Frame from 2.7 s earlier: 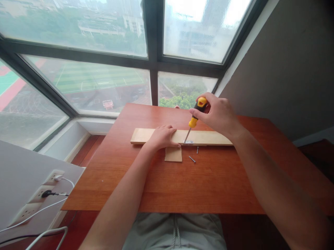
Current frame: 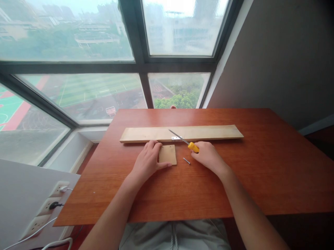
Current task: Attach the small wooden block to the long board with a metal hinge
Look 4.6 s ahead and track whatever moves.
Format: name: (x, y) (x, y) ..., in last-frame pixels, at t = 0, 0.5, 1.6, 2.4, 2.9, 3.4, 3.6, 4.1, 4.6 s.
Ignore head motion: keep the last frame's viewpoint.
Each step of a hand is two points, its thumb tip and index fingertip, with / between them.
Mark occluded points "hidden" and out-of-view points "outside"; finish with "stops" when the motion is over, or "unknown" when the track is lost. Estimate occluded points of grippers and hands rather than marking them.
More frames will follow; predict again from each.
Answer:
yellow and black screwdriver: (193, 147) (194, 153) (186, 155) (190, 139) (188, 139) (189, 140) (189, 140) (185, 140) (186, 140)
silver screw: (192, 160) (192, 166) (186, 168) (187, 149) (187, 150) (187, 151) (186, 151) hidden hidden
left hand: (169, 164)/(163, 148) (170, 165)/(165, 148) (171, 164)/(166, 148) (171, 165)/(166, 147) (171, 165)/(167, 147) (166, 157)/(167, 142) (167, 156)/(165, 141) (165, 152)/(163, 145) (165, 152)/(161, 147)
right hand: (194, 152)/(194, 154) (190, 159)/(193, 162) (185, 160)/(187, 163) (189, 142)/(189, 144) stops

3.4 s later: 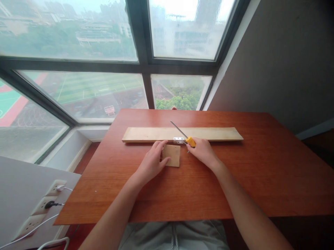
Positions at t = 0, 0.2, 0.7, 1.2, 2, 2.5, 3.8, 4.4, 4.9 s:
yellow and black screwdriver: (190, 142) (191, 141) (186, 142) (188, 141) (189, 142) (191, 143) (184, 143) (183, 142) (186, 133)
small square wooden block: (171, 156) (172, 156) (169, 155) (168, 155) (170, 155) (181, 151) (178, 153) (178, 153) (180, 151)
silver screw: (188, 152) (187, 152) hidden hidden hidden (189, 153) hidden hidden (179, 142)
left hand: (168, 157)/(169, 142) (169, 156)/(167, 142) (167, 152)/(165, 145) (167, 152)/(163, 148) (169, 152)/(166, 148) (178, 152)/(178, 148) stops
right hand: (189, 144)/(189, 145) (188, 145)/(188, 145) (187, 144)/(188, 146) (188, 144)/(189, 146) (188, 144)/(189, 147) (189, 146)/(191, 149) (183, 148)/(183, 149) (181, 147)/(181, 148) (183, 140)/(183, 140)

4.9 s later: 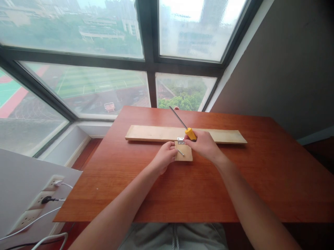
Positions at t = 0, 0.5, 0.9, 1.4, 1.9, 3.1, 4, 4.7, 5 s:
yellow and black screwdriver: (190, 133) (181, 132) (182, 133) (183, 132) (183, 132) (184, 151) (194, 134) (191, 136) (195, 132)
silver screw: (181, 152) (181, 152) (181, 152) (181, 152) (181, 152) hidden (188, 140) stops
right hand: (186, 140)/(186, 141) (180, 138)/(180, 138) (181, 139)/(179, 140) (182, 138)/(180, 138) (182, 137)/(180, 138) (183, 155)/(182, 153) (189, 139)/(192, 141) (187, 140)/(190, 143) (194, 138)/(191, 133)

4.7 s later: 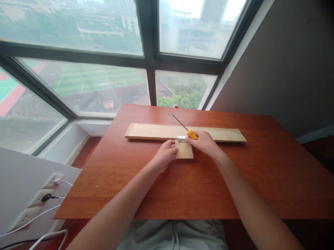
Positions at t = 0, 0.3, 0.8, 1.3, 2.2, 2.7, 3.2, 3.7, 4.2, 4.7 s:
yellow and black screwdriver: (191, 134) (195, 130) (210, 118) (208, 125) (202, 125) (190, 124) stops
right hand: (187, 138)/(190, 142) (194, 136)/(191, 131) (212, 119)/(212, 109) (207, 118)/(210, 114) (199, 118)/(205, 116) (192, 123)/(185, 115) (189, 113)/(188, 103) (187, 114)/(190, 107) (188, 116)/(187, 109) (190, 119)/(183, 111)

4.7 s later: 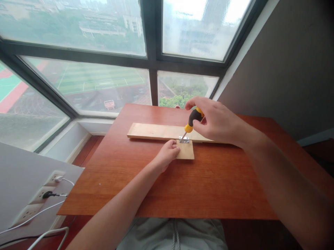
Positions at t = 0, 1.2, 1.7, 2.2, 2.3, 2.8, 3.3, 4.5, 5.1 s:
yellow and black screwdriver: (192, 123) (192, 123) (192, 123) (192, 125) (191, 125) (192, 121) (190, 123) (190, 122) (205, 117)
right hand: (193, 120)/(186, 111) (188, 113)/(189, 107) (188, 112)/(192, 107) (188, 114)/(190, 107) (190, 118)/(186, 110) (194, 117)/(185, 106) (188, 119)/(182, 110) (189, 117)/(186, 106) (204, 111)/(203, 100)

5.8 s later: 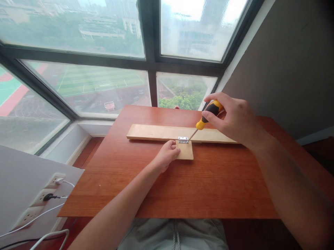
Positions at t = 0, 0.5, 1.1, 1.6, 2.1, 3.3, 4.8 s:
right hand: (205, 114)/(204, 104) (205, 118)/(199, 105) (204, 115)/(200, 104) (204, 113)/(196, 100) (203, 115)/(197, 98) (205, 114)/(198, 99) (201, 110)/(194, 107)

